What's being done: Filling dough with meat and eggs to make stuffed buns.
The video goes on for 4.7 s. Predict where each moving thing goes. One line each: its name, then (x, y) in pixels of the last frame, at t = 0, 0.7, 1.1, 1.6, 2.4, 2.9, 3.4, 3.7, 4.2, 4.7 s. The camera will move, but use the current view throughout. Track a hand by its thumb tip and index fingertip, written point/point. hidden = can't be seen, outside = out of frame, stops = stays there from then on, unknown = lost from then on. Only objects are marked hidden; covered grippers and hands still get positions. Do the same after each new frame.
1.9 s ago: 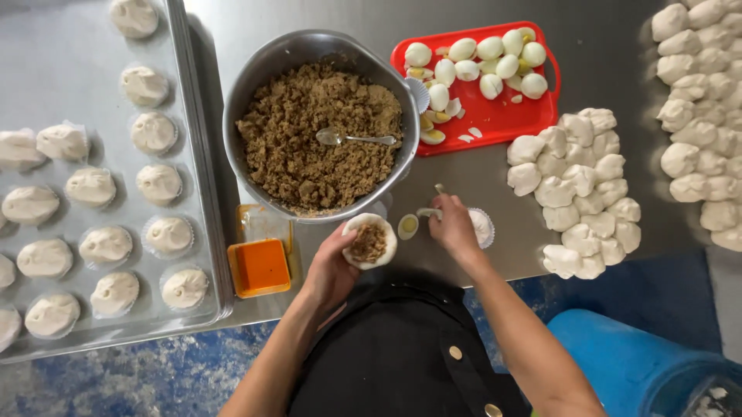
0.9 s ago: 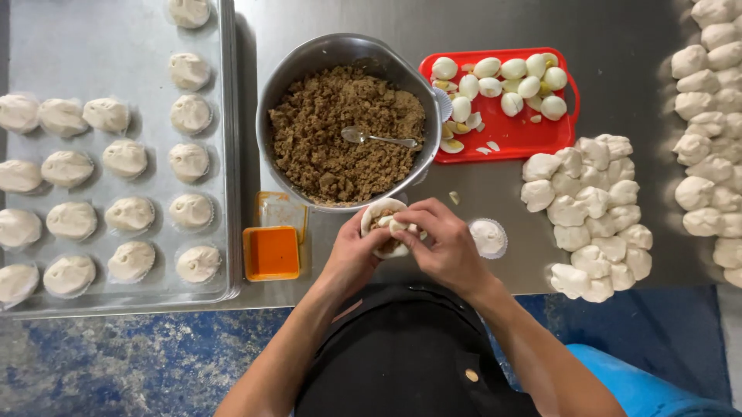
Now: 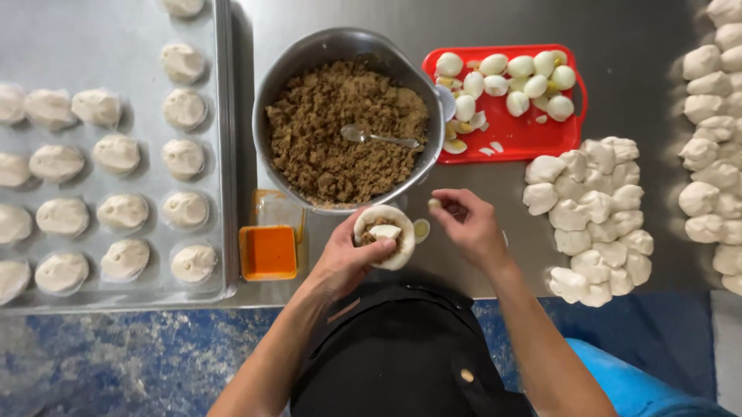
dough bun with meat and egg filling: (384, 236) (387, 219) (387, 235) (394, 248) (392, 236) (373, 212) (365, 198) (370, 197) (368, 192) (371, 219)
boiled egg slice: (385, 232) (389, 215) (391, 229) (392, 242) hidden hidden hidden hidden hidden hidden
left hand: (390, 242)/(391, 214) (394, 231)/(387, 197) (396, 237)/(401, 210) (399, 250)/(413, 230) (384, 242)/(388, 193) (366, 212)/(375, 190) (356, 196)/(369, 183) (358, 201)/(371, 174) (343, 195)/(356, 161) (332, 218)/(380, 188)
right hand: (433, 210)/(435, 196) (412, 235)/(417, 220) (415, 237)/(419, 226) (410, 252)/(409, 228) (405, 247)/(400, 225) (386, 216)/(395, 208) (374, 202)/(383, 188) (372, 210)/(374, 190) (386, 202)/(388, 192) (393, 223)/(393, 195)

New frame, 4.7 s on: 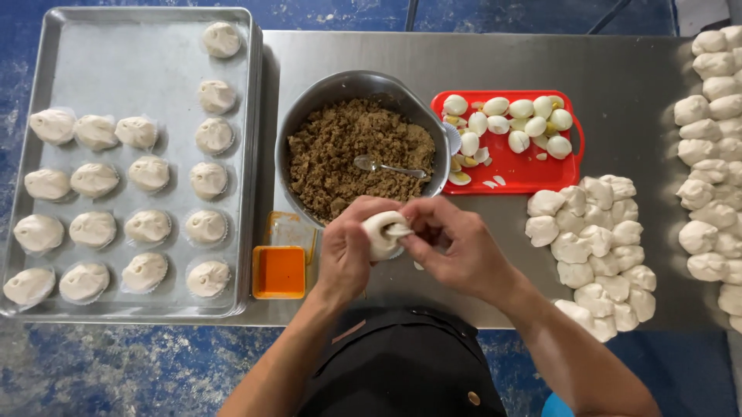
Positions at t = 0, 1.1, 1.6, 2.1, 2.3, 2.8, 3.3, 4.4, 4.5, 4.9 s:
dough bun with meat and egg filling: (385, 234) (382, 227) (387, 236) (386, 260) (384, 283) (413, 283) (442, 284) (177, 138) (158, 138) (136, 103)
sealed bun on paper liner: (490, 262) (490, 262) (490, 262) (490, 262) (490, 262) (490, 262) (490, 262) (307, 160) (227, 141) (123, 59)
left hand: (351, 229)/(394, 207) (344, 207)/(393, 204) (365, 216)/(391, 208) (366, 215)/(403, 246) (361, 248)/(392, 268) (334, 255)/(355, 256) (336, 251)/(352, 251) (188, 152)/(203, 152) (166, 134)/(172, 134) (147, 100)/(150, 98)
right hand: (405, 240)/(406, 213) (401, 230)/(402, 220) (403, 241)/(408, 232) (391, 276)/(383, 244) (382, 310)/(385, 260) (389, 252)/(378, 233) (434, 299)/(434, 273) (325, 174)/(329, 143) (247, 156)/(249, 127) (124, 75)/(126, 37)

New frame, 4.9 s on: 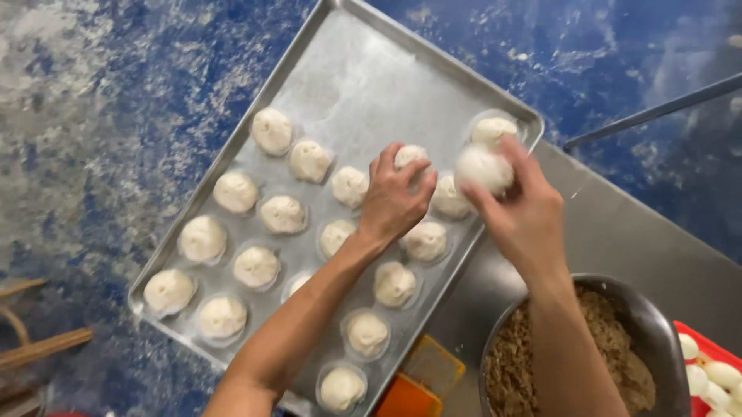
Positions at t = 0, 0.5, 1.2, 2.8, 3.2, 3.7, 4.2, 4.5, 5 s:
sealed bun on paper liner: (482, 171) (477, 87) stops
metal spoon: outside outside outside outside outside outside outside outside (608, 396)
sealed bun on paper liner: (350, 186) (367, 173) (390, 188) stops
sealed bun on paper liner: (310, 161) (310, 161) (317, 151) hidden hidden (326, 142) stops
left hand: (434, 178)/(428, 165) (412, 193)/(407, 187) (341, 165)/(337, 166) outside outside outside outside outside outside
right hand: (467, 187)/(499, 142) (427, 146)/(440, 104) (443, 207)/(451, 171) outside outside outside outside outside (628, 416)/(628, 415)

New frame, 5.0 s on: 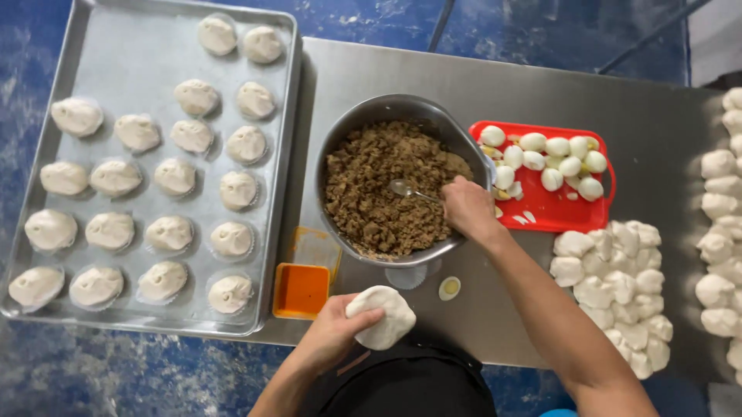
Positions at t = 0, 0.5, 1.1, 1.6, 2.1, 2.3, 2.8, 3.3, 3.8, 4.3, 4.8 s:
boiled egg slice with yolk: (450, 288) (450, 288) (450, 288) (450, 288) (450, 288) (450, 288) (450, 288) (450, 288) (450, 288) (450, 288) (455, 273)
white dough piece: (381, 316) (366, 311) (348, 280) (387, 218) (369, 198) (354, 208) (388, 199) (384, 212) (387, 212) (386, 220) (423, 279)
metal spoon: (422, 193) (428, 178) (420, 193) (413, 206) (420, 201) (418, 201) (411, 202) (429, 200) (425, 211) (457, 198) (457, 198)
left hand: (383, 313)/(393, 304) (367, 299)/(376, 293) (347, 274)/(350, 262) (363, 203)/(384, 201) (360, 189)/(369, 183) (357, 201)/(357, 190) (378, 188)/(388, 181) (391, 202)/(387, 191) (391, 205)/(388, 194) (377, 206)/(386, 201) (422, 269)/(429, 259)
right hand: (442, 199)/(447, 200) (431, 191)/(433, 192) (419, 210)/(417, 209) (421, 220)/(414, 209) (427, 203)/(423, 200) (424, 200)/(418, 201) (426, 224)/(421, 202) (440, 232)/(435, 212) (443, 233)/(437, 215) (491, 234)/(490, 224) (454, 271)/(455, 265)

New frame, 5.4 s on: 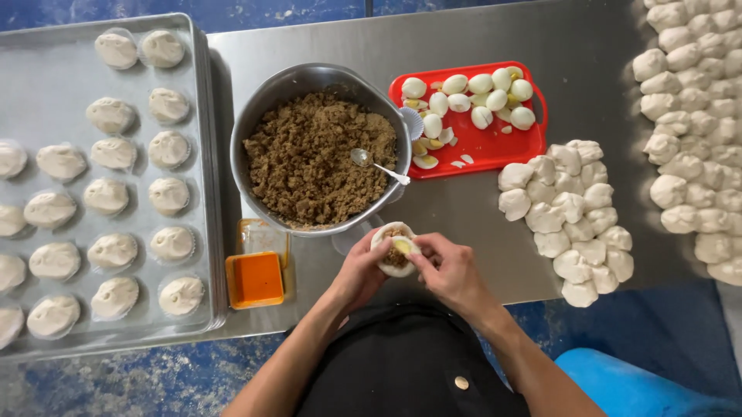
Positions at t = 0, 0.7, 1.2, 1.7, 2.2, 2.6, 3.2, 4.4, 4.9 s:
boiled egg slice with yolk: (405, 246) (393, 268) (336, 248) (325, 232) (343, 243) hidden hidden hidden hidden
white dough piece: (395, 249) (395, 268) (346, 242) (332, 225) (356, 242) (359, 247) (369, 262) (333, 243) (350, 255)
left hand: (387, 240)/(401, 229) (398, 268)/(404, 241) (342, 253)/(348, 218) (335, 232)/(323, 199) (359, 248)/(358, 215) (369, 250)/(374, 223) (367, 260)/(381, 225) (318, 270)/(326, 214) (318, 243)/(364, 232)
right hand: (412, 255)/(412, 240) (413, 267)/(407, 248) (388, 196)/(377, 175) (363, 230)/(371, 220) (387, 238)/(390, 222) (376, 250)/(373, 236) (376, 265)/(368, 252) (359, 253)/(351, 231) (372, 264)/(368, 246)

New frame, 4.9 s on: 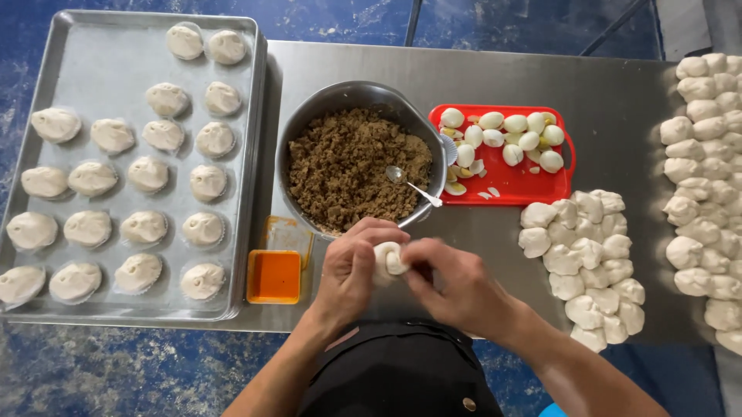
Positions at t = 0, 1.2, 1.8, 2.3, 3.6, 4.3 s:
white dough piece: (390, 261) (385, 246) (383, 250) (373, 258) (470, 273) (494, 275)
white dough piece: (534, 242) (534, 242) (534, 242) (534, 242) (534, 242) (511, 238)
left hand: (367, 243)/(403, 241) (368, 230)/(392, 223) (370, 225)/(389, 229) (348, 219)/(386, 250) (327, 265)/(334, 265) (376, 255)/(409, 265)
right hand: (407, 273)/(406, 255) (394, 252)/(395, 240) (395, 262)/(394, 254) (384, 269)/(372, 240) (456, 285)/(482, 252) (515, 256)/(523, 245)

